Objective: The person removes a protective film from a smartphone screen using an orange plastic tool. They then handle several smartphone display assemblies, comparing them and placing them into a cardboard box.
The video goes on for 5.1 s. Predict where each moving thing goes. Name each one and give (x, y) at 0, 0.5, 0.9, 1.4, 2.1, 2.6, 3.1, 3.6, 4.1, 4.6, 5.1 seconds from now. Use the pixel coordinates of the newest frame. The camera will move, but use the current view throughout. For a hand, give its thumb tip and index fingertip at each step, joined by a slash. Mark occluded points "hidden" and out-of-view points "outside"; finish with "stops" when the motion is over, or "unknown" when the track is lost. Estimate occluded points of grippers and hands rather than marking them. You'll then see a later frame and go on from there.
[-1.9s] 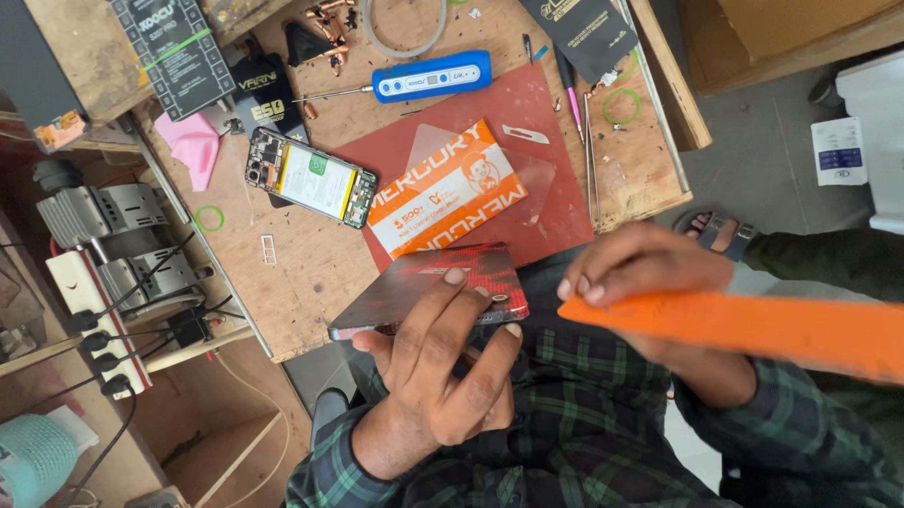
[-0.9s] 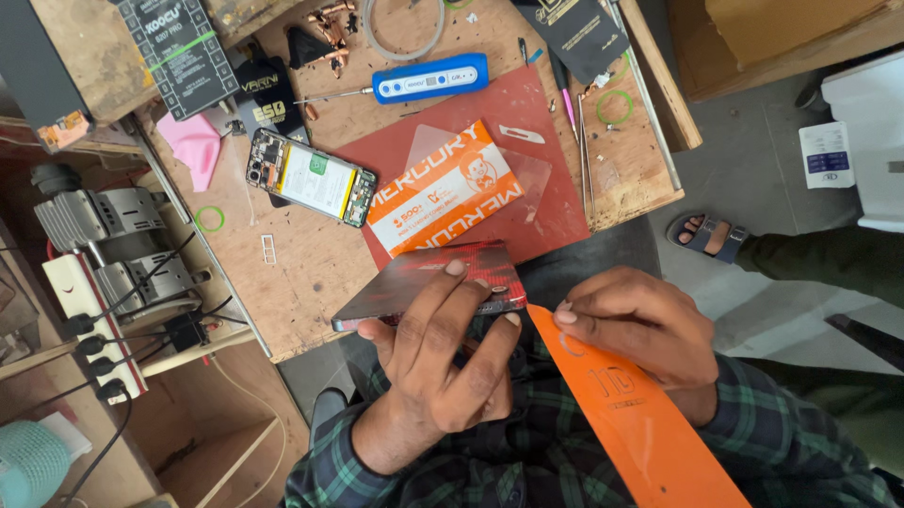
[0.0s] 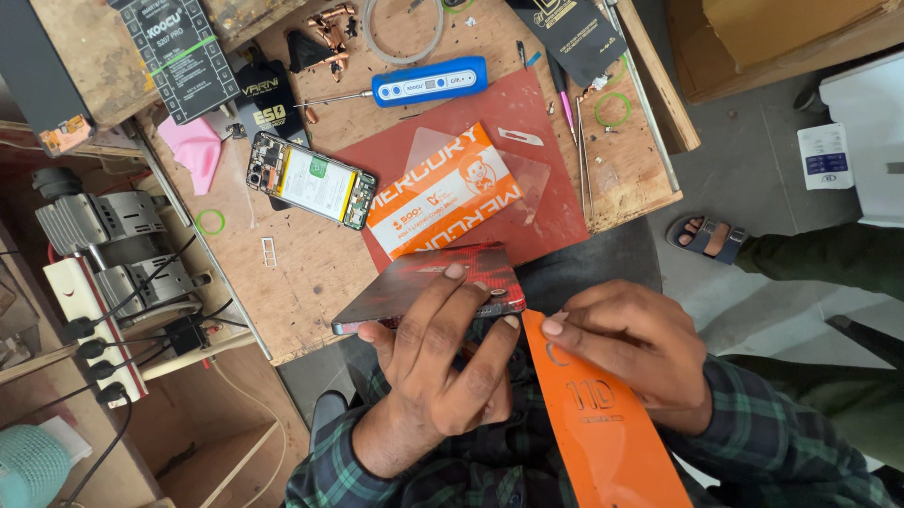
red and black patterned smartphone: (429, 291) (429, 290) (431, 291) (431, 292) (429, 292) (425, 294) (419, 297) (408, 300) (415, 299) (446, 292) (400, 266)
orange plastic sheet marked 11D: (610, 437) (612, 433) (635, 424) (609, 438) (602, 444) (612, 447) (651, 425) (660, 418) (707, 369) (694, 184) (623, 109)
left hand: (490, 335)/(513, 316) (490, 336)/(511, 313) (489, 337)/(512, 317) (496, 343)/(517, 320) (494, 348)/(514, 320) (479, 344)/(497, 329) (485, 341)/(496, 329) (473, 341)/(490, 334) (480, 329)/(499, 330) (522, 298)/(509, 313) (467, 244)/(424, 263)
right hand: (552, 359)/(549, 322) (547, 378)/(541, 314) (553, 356)/(550, 304) (552, 372)/(550, 336) (535, 359)/(540, 324) (539, 369)/(529, 318) (556, 348)/(533, 311) (541, 354)/(528, 318) (551, 335)/(532, 310) (562, 306)/(543, 291) (490, 230)/(493, 199)

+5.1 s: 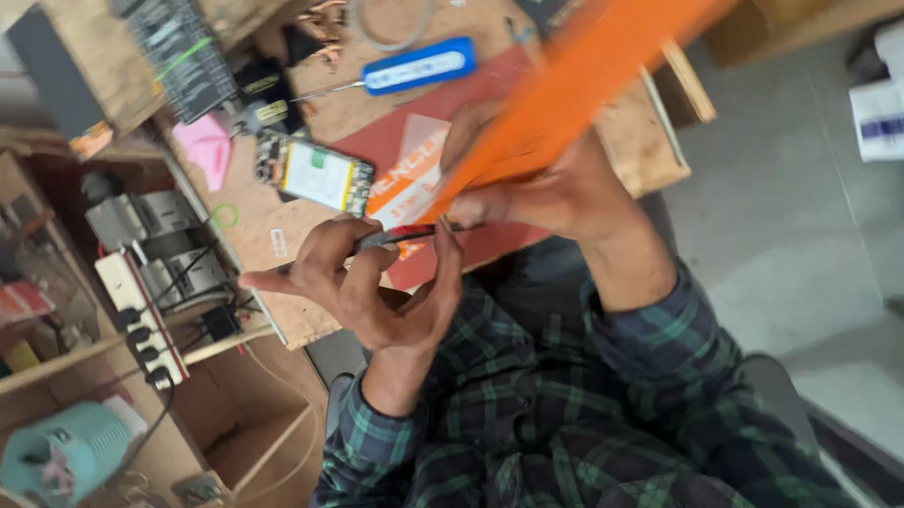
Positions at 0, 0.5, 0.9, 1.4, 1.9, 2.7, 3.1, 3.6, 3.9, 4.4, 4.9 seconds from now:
red and black patterned smartphone: (374, 247) (283, 273) (275, 290) (277, 290) (272, 290) (276, 286) (290, 289) (298, 289) (300, 286) stops
orange plastic sheet marked 11D: (579, 78) (461, 185) (406, 385) (392, 394) (380, 388) (477, 258) (481, 313) (421, 377) (418, 377) (412, 374) (411, 375)
left hand: (445, 226)/(395, 242) (353, 255)/(268, 281) (354, 276)/(272, 302) (341, 284)/(287, 303) (313, 290)/(286, 301) (352, 263)/(266, 303) (371, 283)/(294, 301) (360, 281)/(311, 305) stops
right hand: (454, 207)/(457, 176) (346, 240)/(364, 213) (328, 313)/(325, 281) (340, 322)/(330, 296) (347, 322)/(318, 294) (351, 265)/(356, 221) (344, 300)/(349, 271) (366, 322)/(337, 293) (368, 317)/(340, 295) stops

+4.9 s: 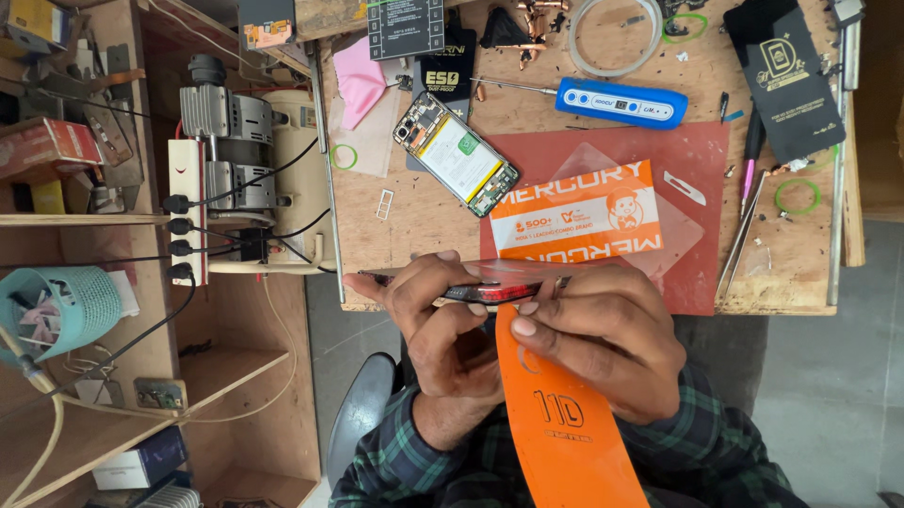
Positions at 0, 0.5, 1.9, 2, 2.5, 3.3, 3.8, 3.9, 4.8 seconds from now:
red and black patterned smartphone: (469, 286) (471, 287) (467, 286) (463, 289) (437, 290) (428, 284) (433, 283) (437, 286) (443, 290)
orange plastic sheet marked 11D: (568, 440) (564, 443) (693, 394) (627, 429) (554, 430) (543, 419) (563, 417) (568, 422) (563, 432)
left hand: (529, 314)/(474, 315) (529, 317)/(474, 316) (551, 325)/(473, 319) (545, 314)/(473, 323) (513, 304)/(455, 328) (512, 311)/(453, 322) (508, 321)/(451, 320) (504, 314)/(445, 320) (530, 316)/(460, 320)
right hand: (515, 343)/(521, 321) (519, 350)/(519, 321) (517, 336)/(535, 316) (504, 328)/(532, 310) (484, 319)/(500, 330) (477, 332)/(482, 325) (480, 331)/(495, 313) (482, 325)/(497, 312) (487, 341)/(501, 317)

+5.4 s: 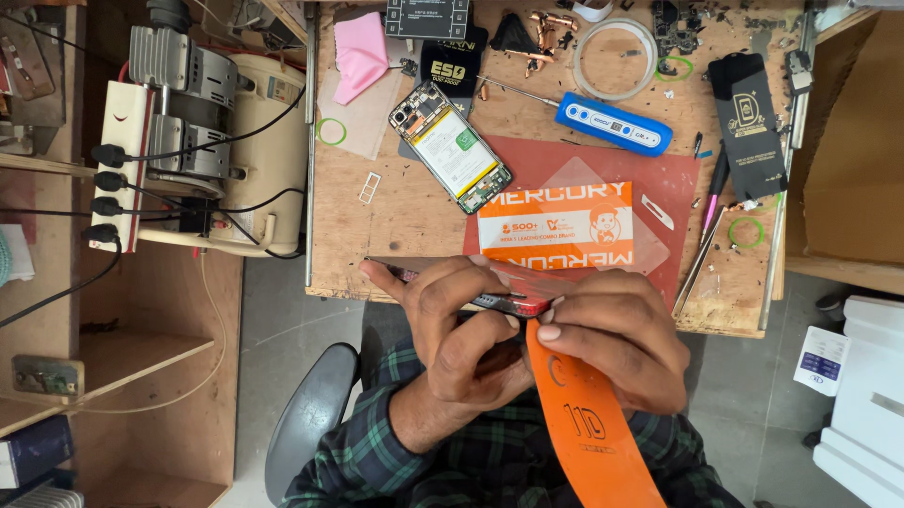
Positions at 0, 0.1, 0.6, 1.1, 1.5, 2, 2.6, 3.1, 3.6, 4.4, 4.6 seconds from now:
red and black patterned smartphone: (477, 288) (478, 289) (474, 289) (473, 288) (476, 289) (478, 289) (484, 289) (488, 296) (488, 290) (524, 273) (540, 272)
orange plastic sheet marked 11D: (593, 440) (601, 439) (654, 428) (611, 434) (616, 434) (626, 430) (690, 423) (646, 443) (681, 433) (802, 431) (788, 474)
left hand: (561, 319)/(506, 323) (561, 326)/(505, 323) (548, 323)/(505, 324) (548, 325)/(504, 316) (545, 331)/(506, 320) (559, 319)/(511, 321) (558, 327)/(517, 323) (566, 329)/(531, 333) (562, 319)/(532, 325) (604, 300)/(591, 304) (622, 295)/(610, 303)
right hand: (518, 343)/(548, 320) (511, 337)/(547, 311) (527, 334)/(555, 324) (520, 337)/(546, 325) (522, 341)/(547, 321) (517, 329)/(550, 310) (541, 330)/(562, 314) (547, 333)/(572, 320) (559, 336)/(581, 319) (638, 329)/(651, 296) (659, 337)/(669, 297)

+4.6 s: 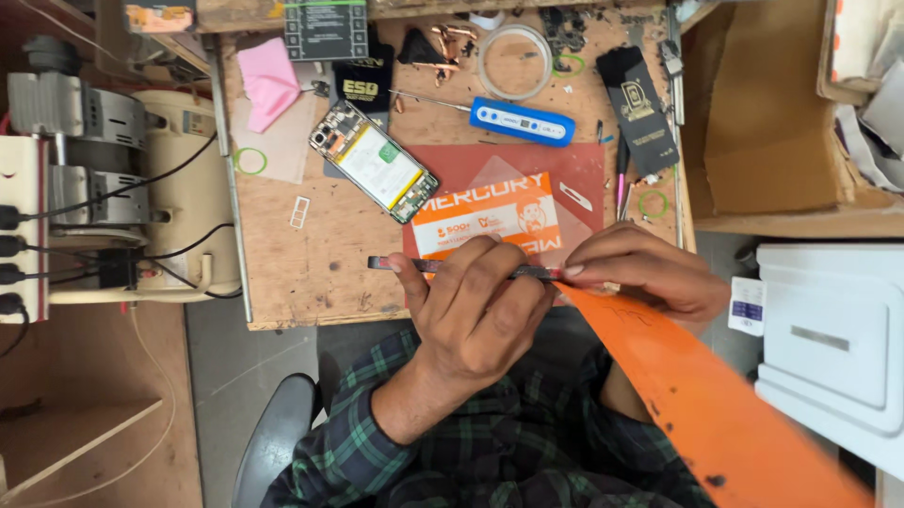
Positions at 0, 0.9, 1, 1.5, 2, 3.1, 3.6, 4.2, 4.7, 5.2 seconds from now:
red and black patterned smartphone: (466, 268) (502, 252) (504, 251) (526, 236) (635, 254) (634, 249) (635, 255) (650, 250) (648, 253) (646, 258)
orange plastic sheet marked 11D: (699, 402) (768, 259) (769, 277) (772, 293) (667, 342) (627, 353) (627, 356) (637, 341) (636, 347) (634, 355)
clear plastic sheet: (520, 214) (520, 214) (520, 214) (520, 214) (520, 214) (677, 297) (673, 329) (699, 282) (697, 237) (676, 320)
left hand: (543, 274)/(532, 284) (583, 276)/(572, 257) (582, 280)/(572, 258) (595, 269)/(592, 226) (631, 279)/(640, 245) (631, 294)/(629, 265) (625, 285)/(630, 259) (643, 285)/(646, 250) (641, 282)/(646, 250) (639, 296)/(647, 259)
right hand: (579, 306)/(579, 268) (591, 266)/(611, 250) (593, 269)/(614, 264) (675, 325)/(664, 236) (577, 253)/(593, 196) (609, 279)/(634, 266) (603, 284)/(619, 266) (604, 268)/(625, 255) (610, 271)/(625, 258) (613, 285)/(633, 267)

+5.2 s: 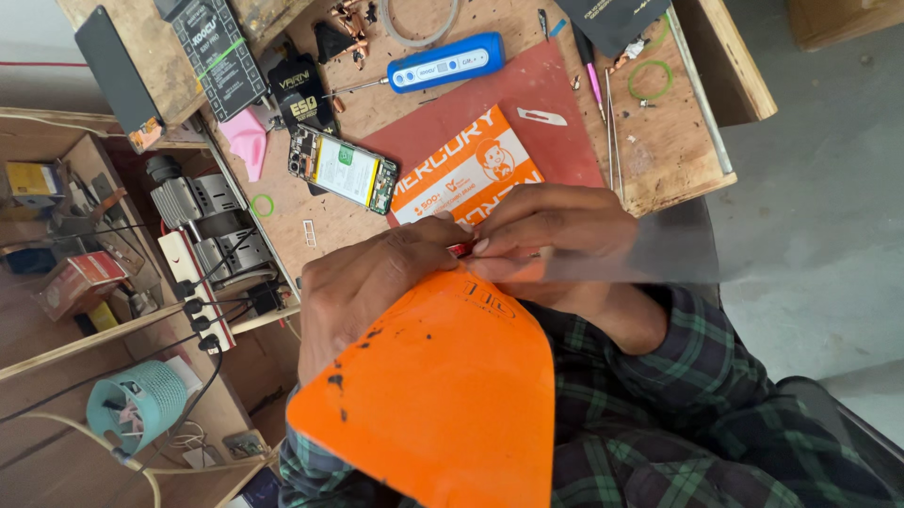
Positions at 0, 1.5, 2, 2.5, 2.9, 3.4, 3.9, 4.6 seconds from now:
red and black patterned smartphone: (456, 250) (444, 261) (439, 254) (439, 249) (425, 263) (409, 279) (402, 265) (336, 275)
orange plastic sheet marked 11D: (441, 381) (413, 403) (438, 379) (397, 377) (231, 250) (209, 218) (219, 178) (332, 152)
clear plastic sheet: (629, 265) (546, 167) (637, 222) (625, 293) (590, 197) (574, 186) (555, 287) (543, 239)
left hand: (466, 296)/(449, 255) (464, 267)/(435, 257) (451, 274)/(421, 261) (460, 258)/(412, 249) (398, 254)/(390, 228) (371, 268)/(346, 241) (356, 253)/(335, 229) (383, 227)/(335, 202)
right hand: (479, 272)/(483, 248) (468, 274)/(474, 257) (478, 262)/(471, 243) (473, 261)/(477, 242) (470, 254)/(475, 242) (466, 280)/(466, 267) (465, 260)/(480, 255) (465, 241)/(481, 243)

